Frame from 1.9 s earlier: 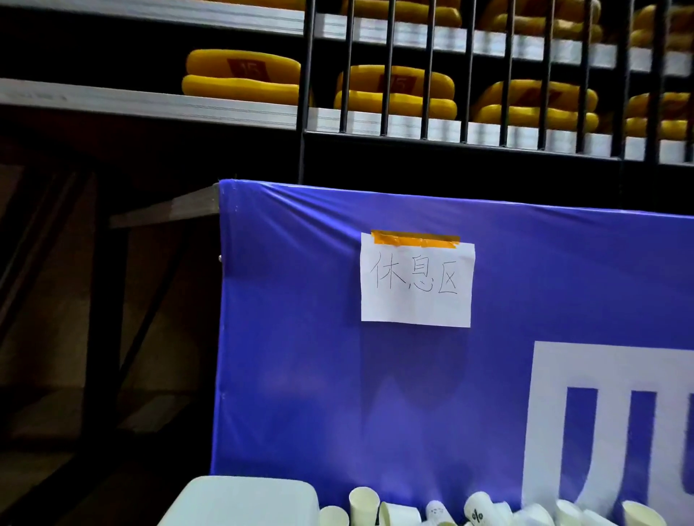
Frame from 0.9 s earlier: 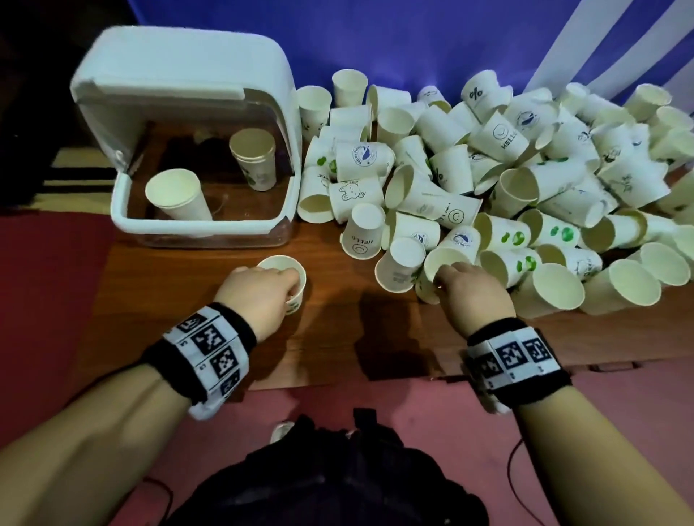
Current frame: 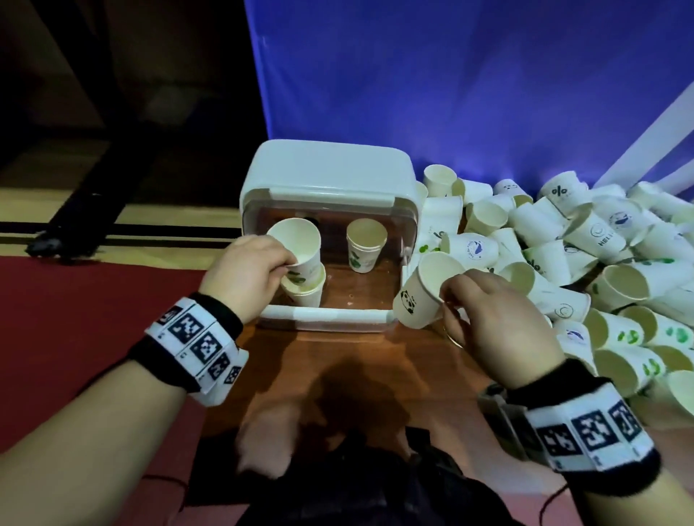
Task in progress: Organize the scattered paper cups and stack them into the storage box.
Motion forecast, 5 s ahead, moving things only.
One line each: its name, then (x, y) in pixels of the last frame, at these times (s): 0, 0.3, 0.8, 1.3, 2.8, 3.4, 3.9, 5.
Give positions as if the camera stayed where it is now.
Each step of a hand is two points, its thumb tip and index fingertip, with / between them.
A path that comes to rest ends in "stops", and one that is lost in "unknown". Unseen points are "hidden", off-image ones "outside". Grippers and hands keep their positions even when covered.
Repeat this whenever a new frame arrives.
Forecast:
white paper cup with green print: (296, 249) (298, 263) (307, 276) hidden hidden hidden hidden hidden
paper cup with panda print: (425, 290) (400, 279) (343, 246) (327, 281) hidden hidden hidden hidden
HELLO smiley paper cup: (481, 318) (481, 318) (481, 318) (481, 318) (484, 330) (331, 254) (319, 249) hidden
paper cup with green leaves: (521, 359) (521, 359) (521, 359) (521, 359) (522, 365) (453, 276) (407, 236) (320, 261)
tall stack of paper cups: (306, 287) (306, 287) (308, 288) (320, 293) (326, 287) stops
left hand: (283, 268)/(291, 263) (287, 276)/(296, 271) (309, 303)/(306, 257) (313, 306)/(318, 262) (487, 334)/(486, 294) (342, 292)/(311, 242) (330, 281)/(305, 242) (325, 303)/(320, 266)
right hand: (445, 309)/(450, 305) (410, 291)/(416, 290) (350, 262)/(355, 259) (336, 288)/(327, 285) (530, 360)/(531, 335) (461, 302)/(470, 252) (411, 260)/(418, 221) (317, 296)/(336, 258)

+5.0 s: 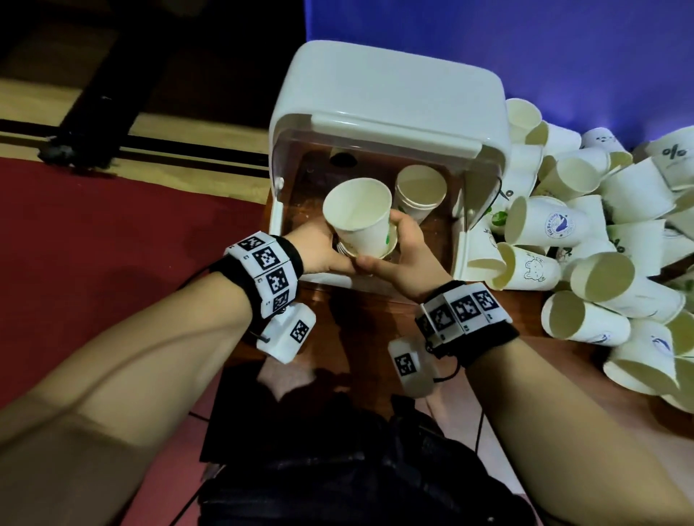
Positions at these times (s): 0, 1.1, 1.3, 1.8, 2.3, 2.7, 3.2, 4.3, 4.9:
paper cup with blue logo: (583, 320) (592, 323) (590, 322) (550, 276) (371, 210) (374, 221) hidden hidden hidden
white paper cup with green print: (609, 283) (590, 262) (598, 260) (654, 238) (518, 209) (460, 199) (384, 213) hidden hidden
paper cup with rabbit drawing: (528, 268) (528, 268) (528, 268) (528, 268) (528, 268) hidden hidden (531, 267) (583, 244)
paper cup with blue whale logo: (547, 222) (547, 222) (547, 222) (547, 222) (547, 222) (547, 222) (547, 222) (519, 217) (631, 186)
left hand: (361, 270)/(359, 222) (574, 326)/(557, 310) (592, 327)/(566, 308) (548, 282)/(535, 272) (356, 215)/(357, 207) (371, 244)/(367, 234) (376, 271)/(361, 208) (531, 273)/(509, 259) (572, 239)/(574, 240)
right hand: (354, 261)/(379, 215) (618, 283)/(601, 275) (635, 280)/(619, 277) (688, 262)/(676, 250) (543, 233)/(539, 229) (493, 225)/(479, 225) (396, 241)/(391, 240) (541, 215)/(521, 211) (674, 177)/(654, 179)

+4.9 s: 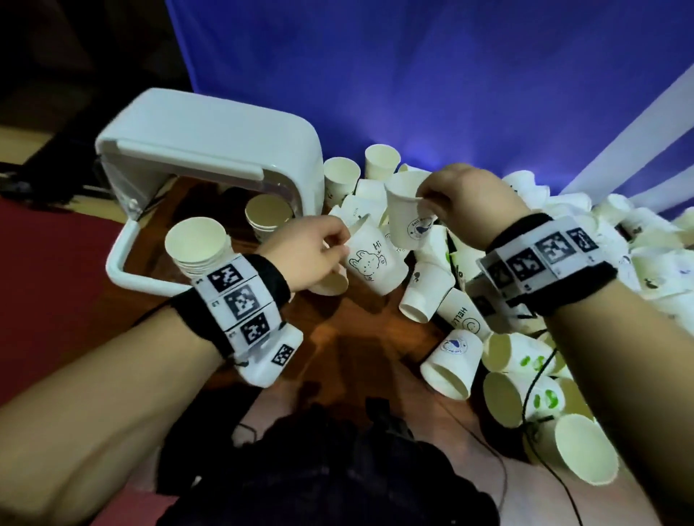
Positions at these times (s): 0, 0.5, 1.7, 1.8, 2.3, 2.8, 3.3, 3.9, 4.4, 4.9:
paper cup with rabbit drawing: (374, 257) (180, 205) hidden hidden hidden hidden hidden hidden hidden hidden
paper cup with blue whale logo: (410, 208) (293, 190) (189, 227) (201, 235) hidden hidden hidden hidden hidden hidden
paper cup with blue whale logo: (452, 363) (452, 363) (452, 363) (452, 363) (453, 363) (453, 362) (432, 352) (155, 202) (191, 216) hidden
paper cup with green print: (523, 398) (523, 398) (523, 398) (523, 398) (513, 397) (503, 396) (495, 369) (289, 260) (235, 195) (196, 185)
left hand: (347, 249)/(348, 250) (142, 208)/(147, 200) (193, 267)/(199, 210) (193, 270)/(203, 214) (224, 274)/(245, 235) (432, 385)/(433, 341) (421, 329)/(420, 319) (109, 173)/(112, 170) (157, 197)/(157, 195) (194, 219)/(201, 197)
right hand: (425, 198)/(418, 201) (307, 189)/(310, 188) (188, 245)/(195, 244) (200, 254)/(201, 252) (267, 283)/(271, 275) (499, 382)/(522, 368) (535, 356)/(526, 341) (307, 236)/(309, 232) (255, 170)/(250, 168) (213, 158)/(213, 156)

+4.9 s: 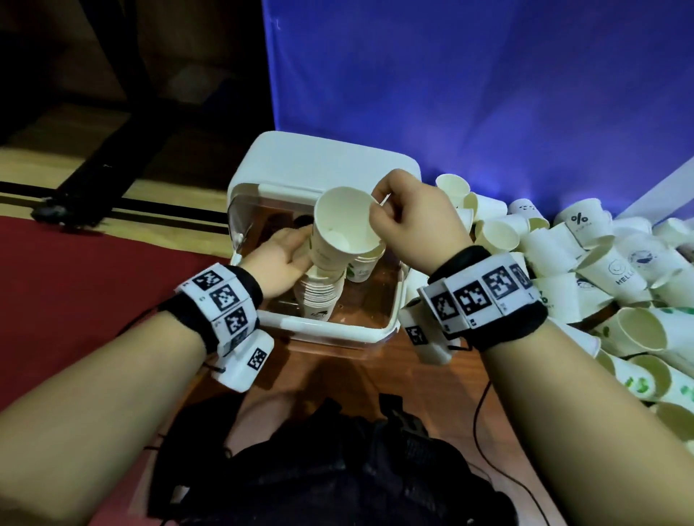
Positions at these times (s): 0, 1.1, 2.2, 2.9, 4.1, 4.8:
paper cup with green print: (343, 228) (308, 275) hidden hidden hidden hidden
white paper cup: (693, 482) (693, 482) outside outside (317, 270) hidden
white paper cup: hidden hidden outside outside (398, 239) (310, 244)
tall stack of paper cups: (321, 290) (318, 282) hidden (320, 282) (320, 282) (317, 272)
left hand: (323, 257)/(315, 234) (328, 297)/(325, 218) outside (668, 458)/(653, 442) (311, 277)/(312, 271) (319, 294)/(309, 239)
right hand: (373, 204)/(373, 203) (392, 281)/(399, 278) outside outside (411, 253)/(416, 257) (331, 265)/(321, 259)

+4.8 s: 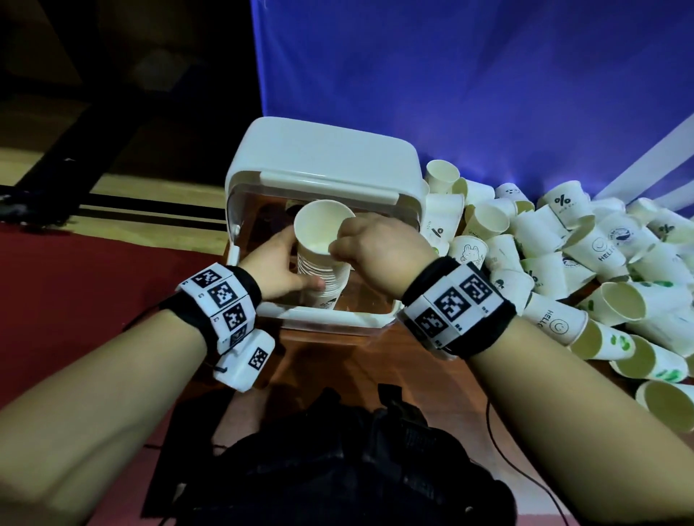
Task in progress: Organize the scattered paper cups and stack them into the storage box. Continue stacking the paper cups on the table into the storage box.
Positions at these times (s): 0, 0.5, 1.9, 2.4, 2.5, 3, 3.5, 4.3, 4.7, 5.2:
white paper cup: (323, 230) (327, 249) hidden hidden hidden hidden hidden hidden hidden hidden
paper cup with black drawing: (679, 396) (679, 396) (679, 396) (679, 396) (679, 396) (679, 396) (679, 396) (679, 396) (679, 396) outside
tall stack of paper cups: (322, 260) (325, 266) (291, 227) (285, 218) (285, 218) (279, 215) stops
short stack of leaf-print paper cups: (362, 231) (362, 231) (362, 231) (362, 231) (362, 231) (361, 239) (354, 247) (365, 288) (355, 284) (355, 284)
left hand: (327, 282)/(312, 227) (326, 286)/(313, 231) (292, 245)/(266, 219) (289, 240)/(262, 214) (288, 246)/(263, 220) (339, 259)/(318, 228) (345, 253)/(334, 238) (400, 280)/(398, 254) (603, 385)/(592, 378) outside/(675, 410)
right hand: (342, 251)/(329, 246) (350, 271)/(330, 268) (297, 246)/(306, 233) (289, 237)/(306, 217) (295, 240)/(310, 220) (366, 242)/(383, 228) (374, 248)/(373, 242) (438, 303)/(426, 292) outside/(687, 386) outside

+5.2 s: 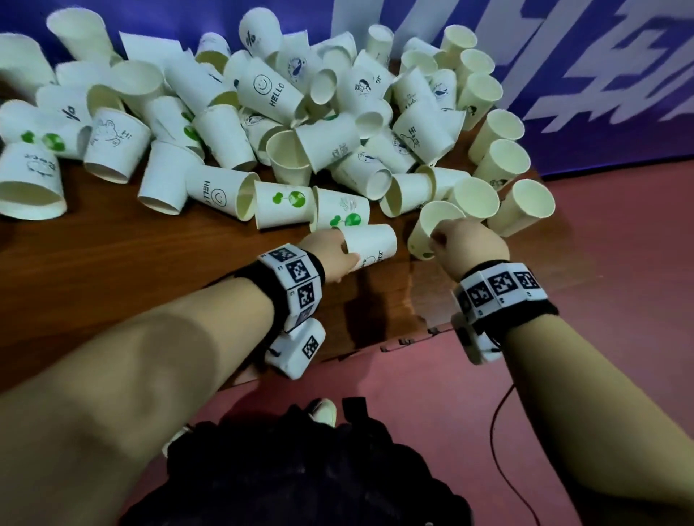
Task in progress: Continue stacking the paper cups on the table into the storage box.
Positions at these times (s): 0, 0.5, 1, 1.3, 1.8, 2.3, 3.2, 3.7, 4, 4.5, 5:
paper cup with black drawing: (367, 246) (271, 247) outside outside outside hidden hidden hidden hidden hidden hidden
paper cup with green leaves: (434, 229) (376, 226) (101, 210) outside outside outside hidden hidden hidden hidden hidden
paper cup with green globe print: (283, 205) (283, 205) (283, 205) (283, 205) (283, 205) (283, 205) (283, 205) (283, 203) (299, 204) (216, 171) outside
paper cup with green lotus leaves: (339, 209) (339, 209) (339, 209) (339, 209) (339, 209) (339, 209) (339, 209) (329, 227) (343, 231) (306, 182) outside
left hand: (358, 255)/(348, 257) (255, 232)/(256, 238) outside outside outside outside outside (242, 215)/(247, 200) (282, 207)/(276, 217) (171, 151)/(175, 154) outside
right hand: (437, 241)/(437, 238) (390, 219)/(391, 218) (175, 201)/(190, 197) outside outside outside outside (317, 213)/(302, 198) (323, 218)/(337, 224) (310, 156)/(311, 160) outside

